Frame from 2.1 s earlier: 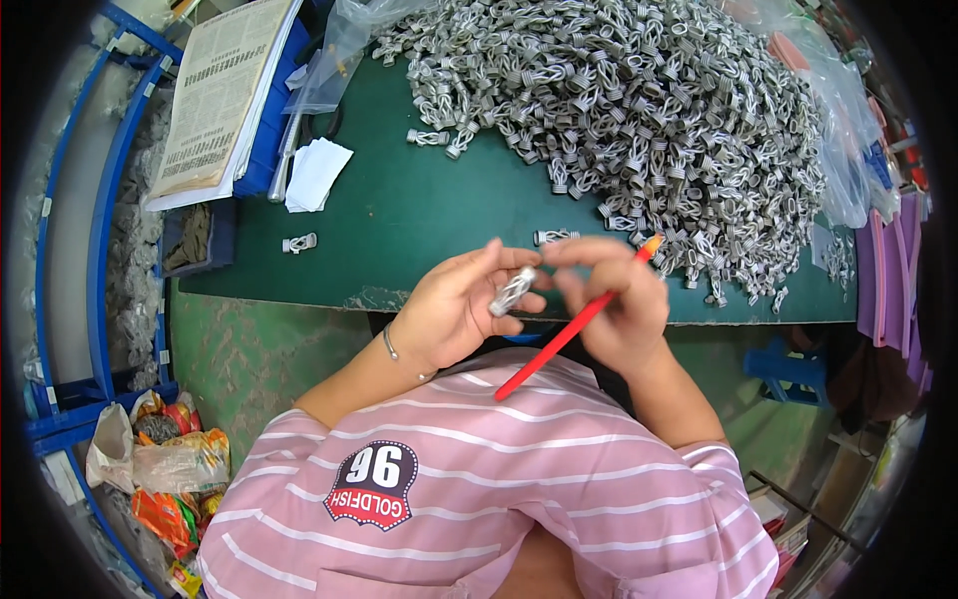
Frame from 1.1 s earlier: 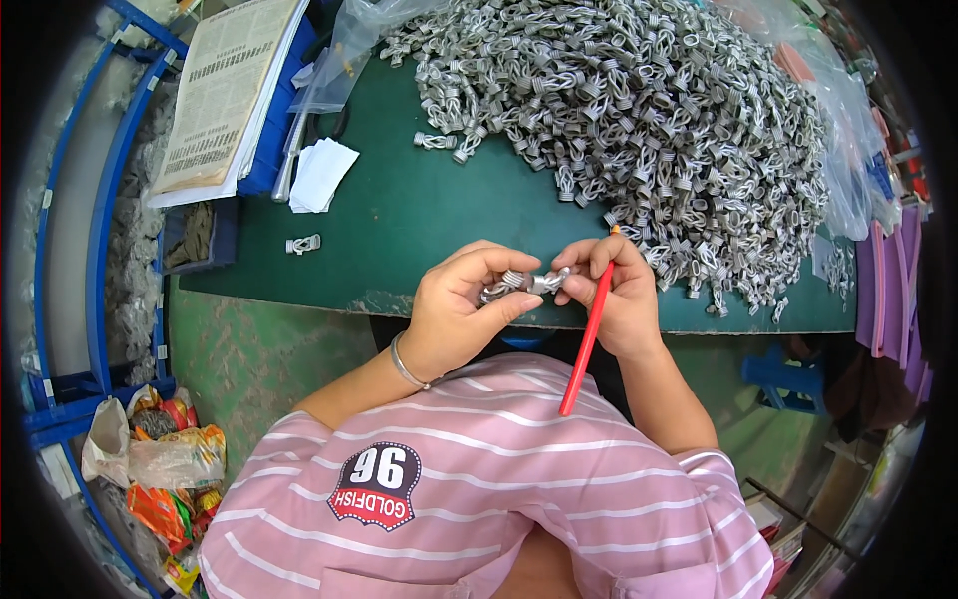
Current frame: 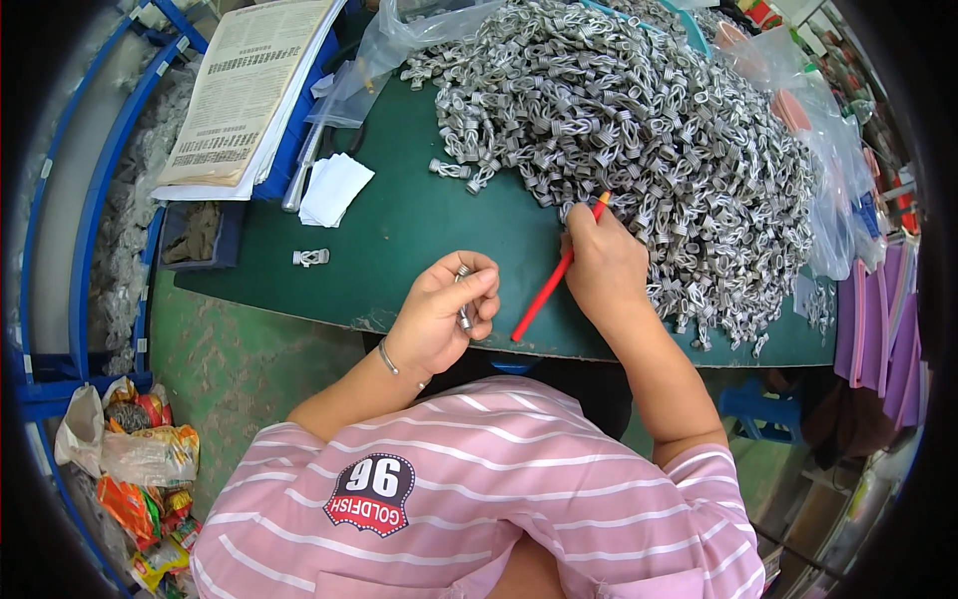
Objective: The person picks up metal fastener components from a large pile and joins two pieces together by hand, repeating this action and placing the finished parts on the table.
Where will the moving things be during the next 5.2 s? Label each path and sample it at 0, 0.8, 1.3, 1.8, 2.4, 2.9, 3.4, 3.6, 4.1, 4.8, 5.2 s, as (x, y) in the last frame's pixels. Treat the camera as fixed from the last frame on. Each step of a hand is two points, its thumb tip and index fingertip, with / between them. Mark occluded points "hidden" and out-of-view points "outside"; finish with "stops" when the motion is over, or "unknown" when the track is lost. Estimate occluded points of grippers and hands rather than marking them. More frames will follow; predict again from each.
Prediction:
red pencil: (561, 268) (579, 338) (569, 353) (568, 330) (500, 259) (622, 356) (593, 347) (617, 370) (607, 377) (605, 331) (613, 368)
silver metal fastener: (463, 280) (473, 287) (477, 295) hidden hidden hidden hidden hidden hidden hidden hidden
silver metal fastener: (570, 214) (520, 284) (534, 296) hidden hidden hidden hidden hidden hidden hidden hidden
silver metal fastener: hidden hidden hidden hidden hidden (573, 294) (578, 294) (585, 316) (572, 333) (493, 338) (508, 321)
silver metal fastener: hidden hidden hidden hidden hidden hidden hidden (578, 291) (578, 291) (578, 291) (571, 310)
left hand: (486, 271)/(492, 269) (514, 294)/(510, 273) (508, 292)/(516, 281) (448, 114)/(455, 99) (463, 224)/(481, 194) (465, 309)/(474, 312) (553, 280)/(564, 278) (571, 301)/(578, 295) (544, 366)/(545, 333) (518, 292)/(516, 312) (545, 327)/(546, 306)
right hand: (573, 240)/(583, 236) (548, 283)/(569, 282) (541, 318)/(591, 307) (558, 276)/(579, 279) (487, 235)/(490, 197) (617, 300)/(628, 300) (595, 309)/(608, 307) (609, 318)/(625, 317) (592, 332)/(615, 328) (598, 302)/(620, 305) (599, 307)/(620, 313)

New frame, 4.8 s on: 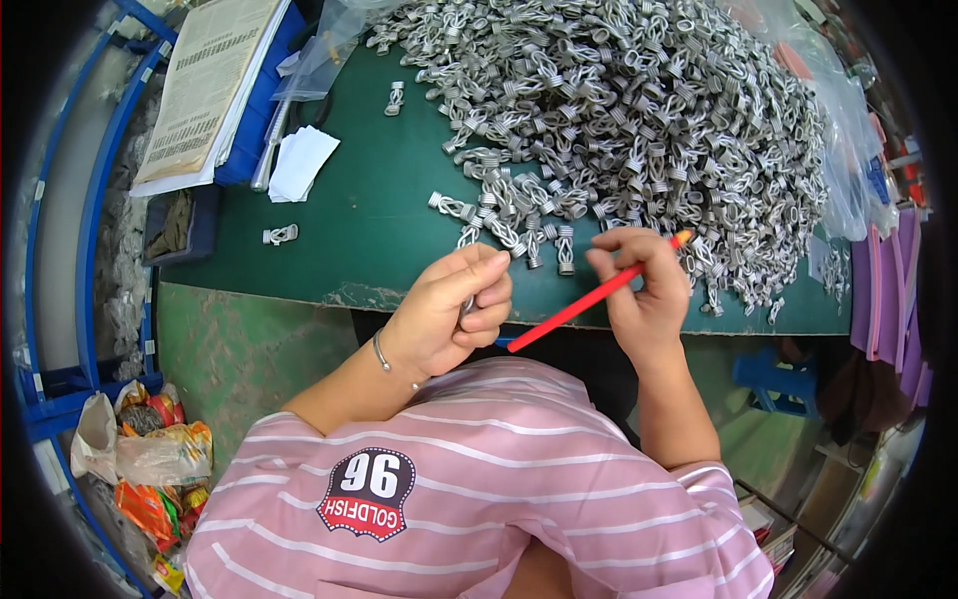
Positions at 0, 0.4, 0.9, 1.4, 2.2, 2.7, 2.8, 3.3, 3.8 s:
red pencil: (599, 294) (611, 336) (573, 348) (558, 291) (559, 337) (544, 290) (547, 300) (569, 322) (564, 279)
silver metal fastener: (467, 305) (486, 285) (486, 289) hidden hidden hidden hidden hidden hidden
silver metal fastener: (564, 249) (559, 271) (541, 294) (450, 262) (468, 285) hidden hidden hidden hidden
silver metal fastener: hidden hidden hidden (546, 230) (520, 274) (437, 251) (449, 259) (460, 268) hidden
silver metal fastener: hidden hidden hidden hidden hidden (516, 242) (516, 254) (537, 269) (439, 353)
left hand: (494, 252)/(494, 275) (529, 291)/(530, 268) (515, 283)/(534, 266) (484, 260)/(482, 248) (498, 253)/(517, 244) (475, 248)/(477, 237) (491, 265)/(489, 239) (511, 283)/(508, 257) (452, 346)/(475, 339)
right hand: (590, 261)/(614, 263) (591, 267)/(616, 272) (549, 319)/(607, 313) (554, 259)/(575, 258) (537, 295)/(589, 290) (526, 260)/(555, 256) (524, 272)/(560, 269) (545, 287)/(593, 274) (575, 244)/(578, 244)

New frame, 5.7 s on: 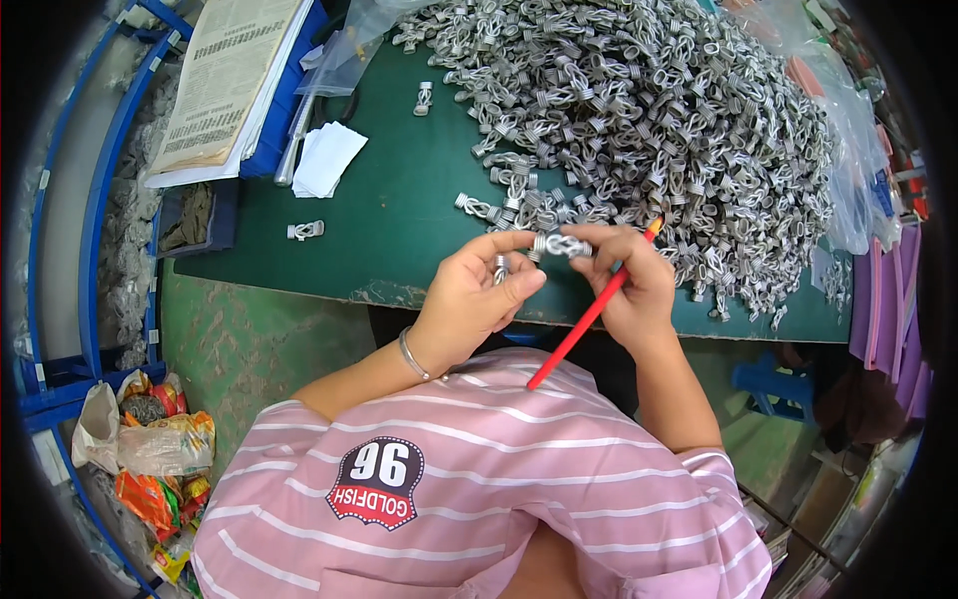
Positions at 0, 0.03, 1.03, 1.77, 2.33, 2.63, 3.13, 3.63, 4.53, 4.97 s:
red pencil: (594, 305) (593, 311) (544, 251) (592, 330) (582, 336) (579, 294) (566, 286) (586, 287) (603, 326) (594, 329)
silver metal fastener: (561, 244) (557, 254) (458, 263) (488, 281) (493, 272) (479, 270) (472, 281) hidden hidden hidden
silver metal fastener: hidden hidden hidden (544, 274) (547, 281) (535, 278) (528, 272) (536, 280) (490, 284) (491, 297)
silver metal fastener: hidden hidden hidden (539, 241) (539, 241) (539, 241) (541, 251) (570, 268) (559, 268) (562, 289)
left hand: (535, 271)/(536, 243) (535, 271)/(537, 245) (475, 247)/(487, 245) (528, 292)/(522, 262) (522, 278)/(530, 258) (511, 274)/(516, 249) (506, 290)/(493, 271) (517, 314)/(501, 284) (539, 290)/(533, 263) (548, 307)/(547, 278)
right hand: (578, 260)/(599, 261) (576, 267)/(599, 266) (537, 221)/(561, 211) (576, 269)/(592, 262) (556, 303)/(608, 286) (571, 250)/(587, 253) (571, 257)/(571, 252) (580, 250)/(598, 249) (590, 274)/(616, 271) (575, 298)/(607, 288)

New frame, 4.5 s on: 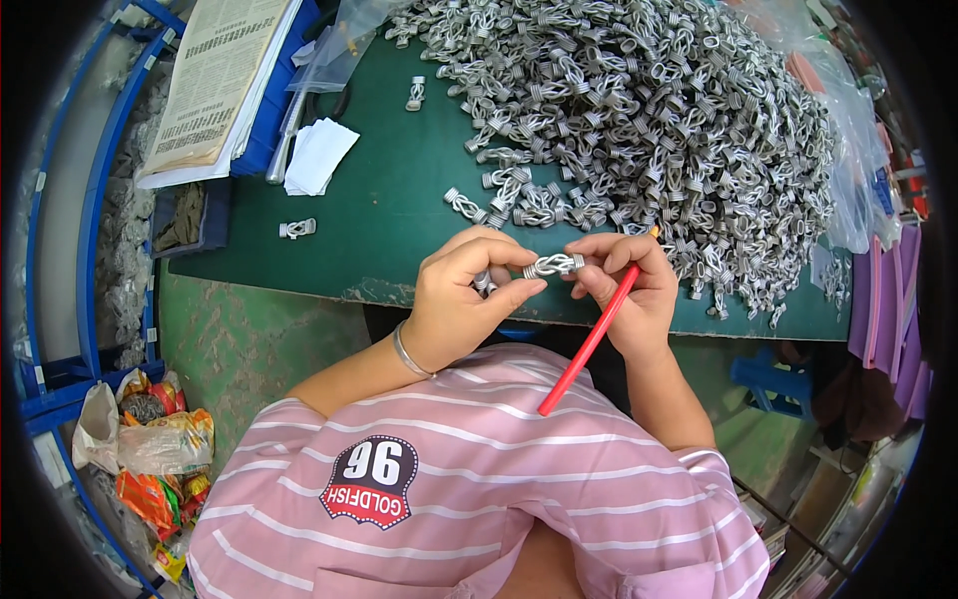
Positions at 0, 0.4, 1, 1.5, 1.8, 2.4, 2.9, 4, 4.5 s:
red pencil: (599, 323) (590, 326) (601, 304) (563, 271) (581, 295) (579, 318) (537, 230) (561, 318) (547, 234)
silver metal fastener: (554, 265) (557, 287) (479, 366) hidden hidden hidden hidden hidden hidden
silver metal fastener: hidden hidden hidden (539, 228) (551, 246) (543, 275) (438, 249) (468, 265) hidden
silver metal fastener: hidden hidden hidden hidden hidden hidden (517, 194) (533, 265) (448, 267)
left hand: (534, 287)/(527, 260) (542, 304)/(541, 275) (472, 332)/(490, 344) (564, 221)/(580, 206) (509, 336)/(524, 312) (513, 269)/(521, 254) (471, 237)/(477, 227) (505, 260)/(517, 247) (465, 230)/(477, 231)
right hand: (586, 271)/(612, 268) (570, 294)/(603, 285) (587, 259)/(611, 256) (570, 237)/(576, 232) (571, 261)/(594, 251) (553, 294)/(596, 287) (549, 206)/(543, 196) (538, 277)/(584, 269) (540, 207)/(561, 198)

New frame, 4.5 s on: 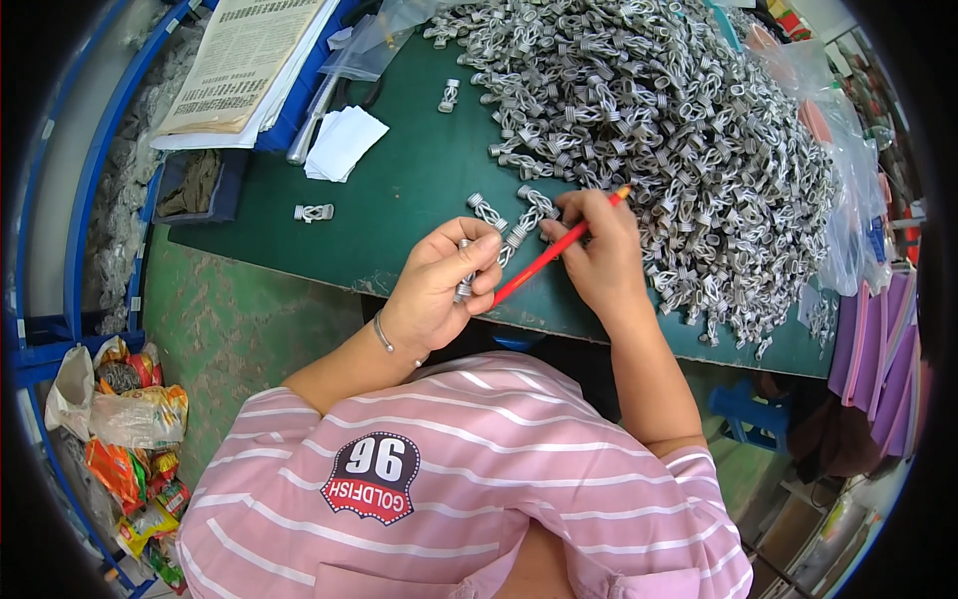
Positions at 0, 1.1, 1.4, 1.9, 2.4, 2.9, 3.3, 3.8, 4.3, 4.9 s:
red pencil: (560, 249) (575, 317) (587, 286) (573, 292) (587, 334) (594, 303) (586, 296) (603, 335) (547, 257) (586, 328)
silver metal fastener: (465, 270) (495, 273) hidden hidden hidden hidden hidden hidden hidden hidden
silver metal fastener: (537, 202) (543, 273) (492, 280) (491, 273) hidden hidden hidden hidden hidden hidden
silver metal fastener: hidden (558, 243) (558, 243) (556, 253) (561, 295) (465, 374) hidden hidden hidden hidden
silver metal fastener: hidden hidden hidden (561, 239) (561, 239) (561, 239) (573, 244) (569, 283) (474, 272) (498, 287)
silver metal fastener: (525, 223) (525, 223) (525, 223) (525, 223) (525, 223) (525, 223) (525, 223) (525, 223) (527, 222) (549, 287)
left hand: (487, 236)/(497, 238) (526, 270)/(541, 250) (502, 252)/(523, 239) (527, 275)/(527, 249) (543, 302)/(555, 286) (487, 343)/(508, 346) (546, 249)/(560, 238) (530, 327)/(540, 312) (496, 264)/(493, 270) (536, 299)/(539, 271)
right hand: (556, 223)/(578, 217) (566, 286)/(607, 278) (587, 252)/(607, 251) (568, 268)/(592, 264) (570, 301)/(602, 282) (587, 264)/(611, 268) (587, 251)/(607, 257) (586, 294)/(621, 287) (564, 227)/(567, 222) (563, 293)/(598, 288)

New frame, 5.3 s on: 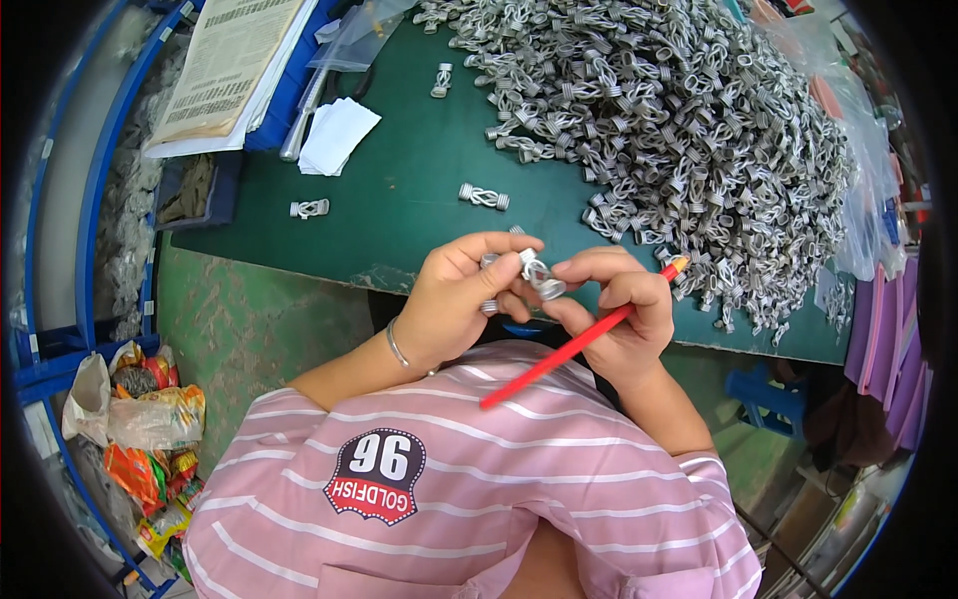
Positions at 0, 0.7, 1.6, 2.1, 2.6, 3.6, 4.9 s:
red pencil: (584, 334) (570, 302) (517, 244) (561, 313) (615, 280) (595, 286) (599, 331)
silver metal fastener: (540, 276) (466, 269) hidden hidden hidden hidden hidden
silver metal fastener: (516, 231) (523, 265) (400, 268) (457, 269) hidden hidden hidden
silver metal fastener: (484, 196) (484, 196) (485, 196) (524, 266) (465, 340) hidden hidden
silver metal fastener: hidden hidden hidden hidden hidden (584, 255) (566, 274)
left hand: (515, 253)/(536, 247) (505, 279)/(506, 264) (409, 208)/(423, 197) (512, 270)/(511, 243) (468, 295)/(504, 303) (515, 356)/(516, 340) (537, 267)/(553, 252)
right hand: (554, 297)/(606, 296) (547, 267)/(582, 273) (518, 215)/(529, 208) (542, 266)/(569, 264) (601, 246)/(625, 253) (587, 261)/(612, 250) (587, 288)/(633, 288)

